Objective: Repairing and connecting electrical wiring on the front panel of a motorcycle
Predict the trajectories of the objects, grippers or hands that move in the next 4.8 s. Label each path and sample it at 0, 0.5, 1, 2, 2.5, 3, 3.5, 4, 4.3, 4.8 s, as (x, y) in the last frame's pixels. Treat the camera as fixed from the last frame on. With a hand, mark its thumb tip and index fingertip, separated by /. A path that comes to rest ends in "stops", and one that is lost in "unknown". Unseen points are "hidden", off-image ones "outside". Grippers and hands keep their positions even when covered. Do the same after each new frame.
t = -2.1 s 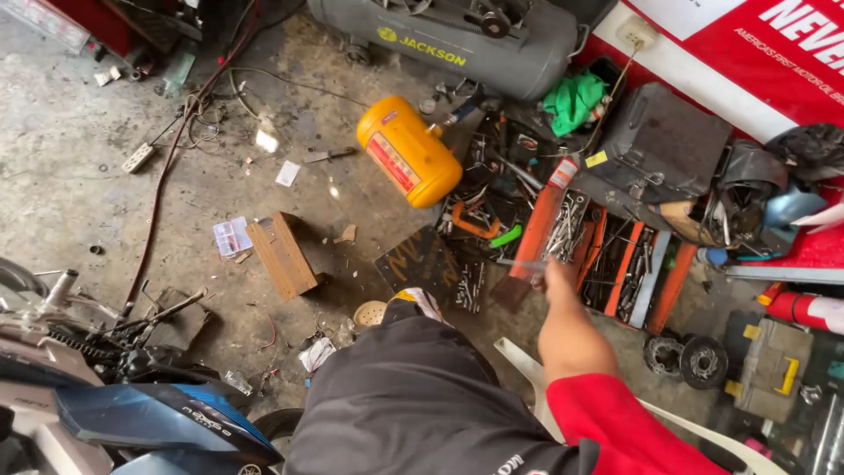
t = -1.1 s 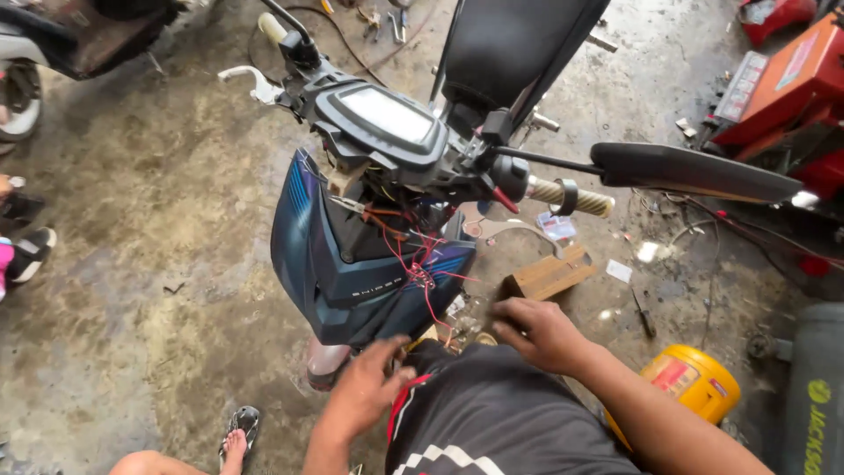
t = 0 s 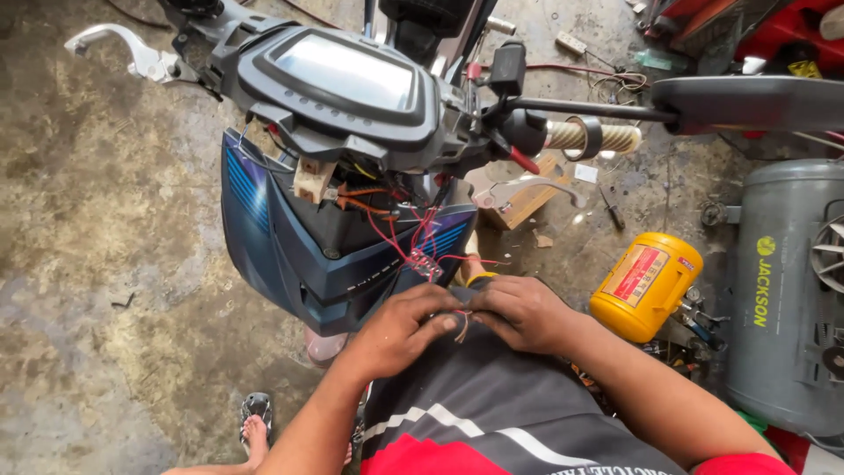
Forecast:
long red wire with black tape wrapping: (463, 321) (461, 316) (446, 305) (449, 302) (452, 319) stops
left hand: (456, 319)/(462, 309) (460, 316)/(446, 323) (449, 323)/(451, 307) (446, 310)/(438, 312) (443, 318)/(447, 318) (445, 313)/(443, 308) (445, 314)/(441, 315) (449, 319)/(453, 311) (453, 323)/(451, 332) (451, 311)/(443, 315)
right hand: (470, 316)/(468, 310) (461, 320)/(470, 317) (459, 318)/(464, 318) (452, 315)/(464, 317) (454, 310)/(463, 317) (451, 311)/(461, 312) (451, 317)/(462, 317) (457, 318)/(465, 318) stops

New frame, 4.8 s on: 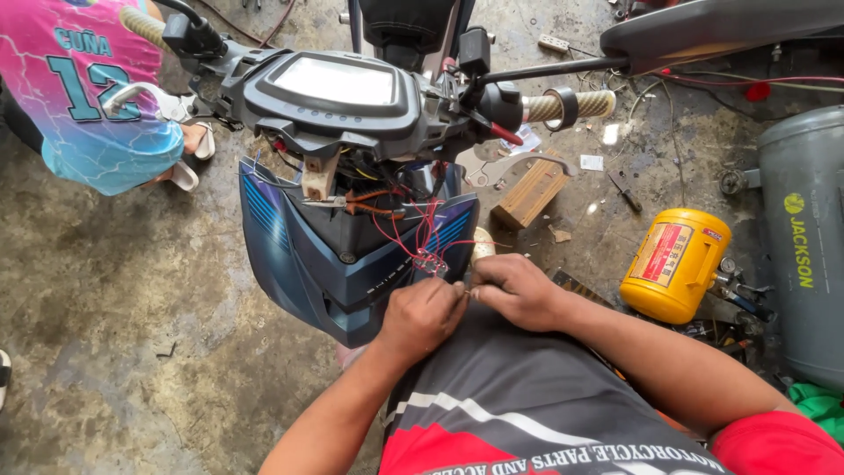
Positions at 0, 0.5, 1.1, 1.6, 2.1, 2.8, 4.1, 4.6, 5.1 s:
roll of black electrical tape: (564, 108) (564, 108) (564, 108) (564, 108) (564, 108) (564, 108) (621, 178) (515, 316) (494, 327)
left hand: (464, 289)/(458, 294) (467, 294)/(469, 297) (468, 293)/(465, 291) (470, 294)/(470, 291) (471, 294)/(470, 291) (465, 297)/(473, 295) (465, 303)/(470, 302) (482, 327)/(478, 319) (486, 323)/(485, 321)
right hand: (471, 288)/(485, 291) (476, 282)/(488, 289) (474, 298)/(488, 297) (477, 285)/(485, 288) (480, 285)/(490, 286) (494, 301)/(489, 298) (622, 151)/(610, 178) (525, 306)/(523, 312) (502, 330)/(506, 323)

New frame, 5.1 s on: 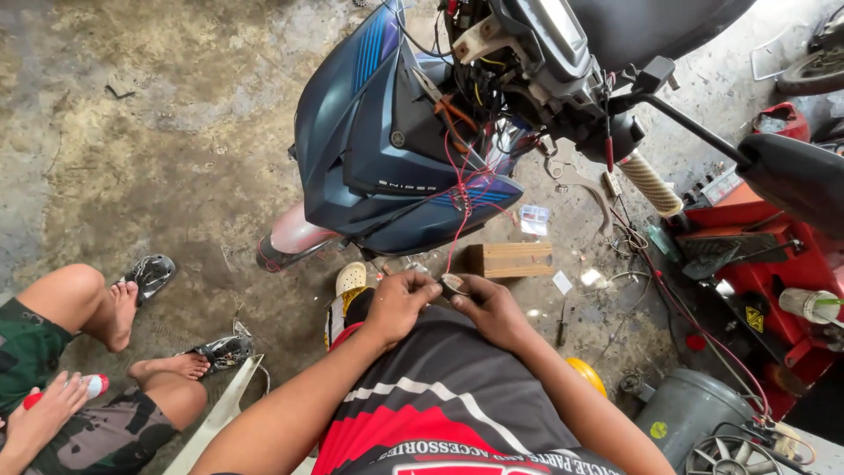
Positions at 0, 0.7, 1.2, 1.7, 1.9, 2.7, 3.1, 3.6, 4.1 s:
roll of black electrical tape: (454, 286) (465, 275) (435, 258) (477, 289) (451, 259) (462, 274) (456, 260) (440, 249) (476, 282)
long red wire with black tape wrapping: (448, 264) (461, 251) (451, 263) (468, 266) (452, 251) (455, 253) (460, 242) (450, 249) (466, 254)
left hand: (438, 287)/(437, 286) (444, 280)/(448, 279) (444, 283)/(445, 292) (448, 281)/(452, 282) (440, 279)/(444, 286) (440, 271)/(442, 279) stops
right hand: (451, 297)/(456, 297) (478, 297)/(469, 278) (444, 280)/(438, 262) (477, 303)/(476, 300) (455, 281)/(450, 265) (463, 286)/(462, 278) (473, 290)/(471, 245) (449, 266)/(439, 248) (472, 296)/(468, 291)

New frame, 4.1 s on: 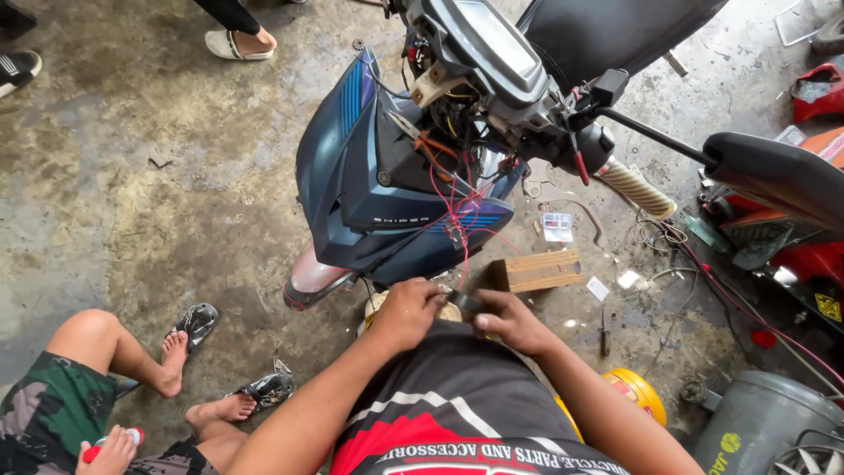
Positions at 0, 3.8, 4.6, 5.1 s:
roll of black electrical tape: (468, 306) (661, 226) (640, 203) (640, 203)
long red wire with black tape wrapping: (462, 277) (404, 232) (476, 278) (497, 268)
left hand: (445, 297)/(444, 300) (407, 242)/(393, 259) (444, 266)/(456, 251) (458, 253)/(440, 198)
right hand: (469, 318)/(468, 313) (643, 234)/(659, 212) (479, 318)/(473, 266) (495, 308)/(499, 285)

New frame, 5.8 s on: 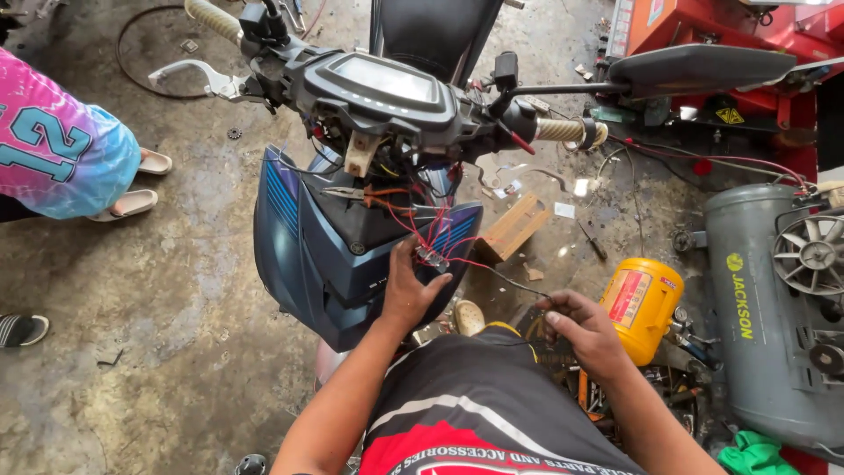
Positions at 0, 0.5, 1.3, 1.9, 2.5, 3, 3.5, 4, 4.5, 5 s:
long red wire with black tape wrapping: (514, 282) (482, 284) (483, 264) (522, 190) (516, 228) (501, 257) (502, 254) (495, 265) (492, 266) (498, 263)
left hand: (450, 277)/(415, 237) (406, 252)/(382, 221) (384, 285)/(386, 285) (382, 213)/(383, 207) (391, 196)/(391, 187) (389, 184)/(380, 169) (392, 174)/(375, 165) (429, 157)/(416, 165) (400, 161)/(390, 154) (400, 168)/(388, 158)
right hand: (550, 315)/(542, 304) (511, 324)/(502, 312) (580, 263)/(576, 251) (600, 215)/(601, 210) (561, 256)/(560, 257) (542, 273)/(541, 273) (546, 276)/(544, 274) (525, 310)/(522, 307) (528, 306)/(522, 302) (537, 299)/(534, 298)

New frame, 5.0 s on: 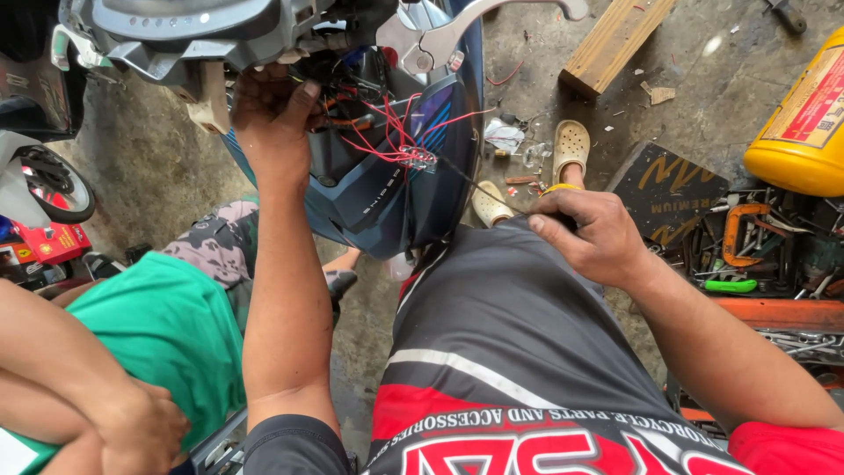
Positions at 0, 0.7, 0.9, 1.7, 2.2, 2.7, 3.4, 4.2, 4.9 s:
long red wire with black tape wrapping: (472, 181) (460, 157) (457, 156) (461, 134) (345, 111) (352, 200) (521, 276) (613, 209) (579, 233)
left hand: (308, 83)/(286, 77) (279, 60)/(283, 91) (278, 66)/(298, 91) (300, 110)/(279, 95) (348, 163)/(345, 135) (343, 188)/(342, 173) (410, 289)/(422, 278) (298, 81)/(306, 76) (296, 69)/(281, 46)
right hand: (534, 219)/(534, 216) (491, 179)/(488, 180) (485, 164)/(476, 163) (476, 164)/(472, 142) (358, 112)/(344, 115) (348, 227)/(360, 223) (393, 180)/(380, 179) (366, 49)/(389, 52) (389, 53)/(413, 52)

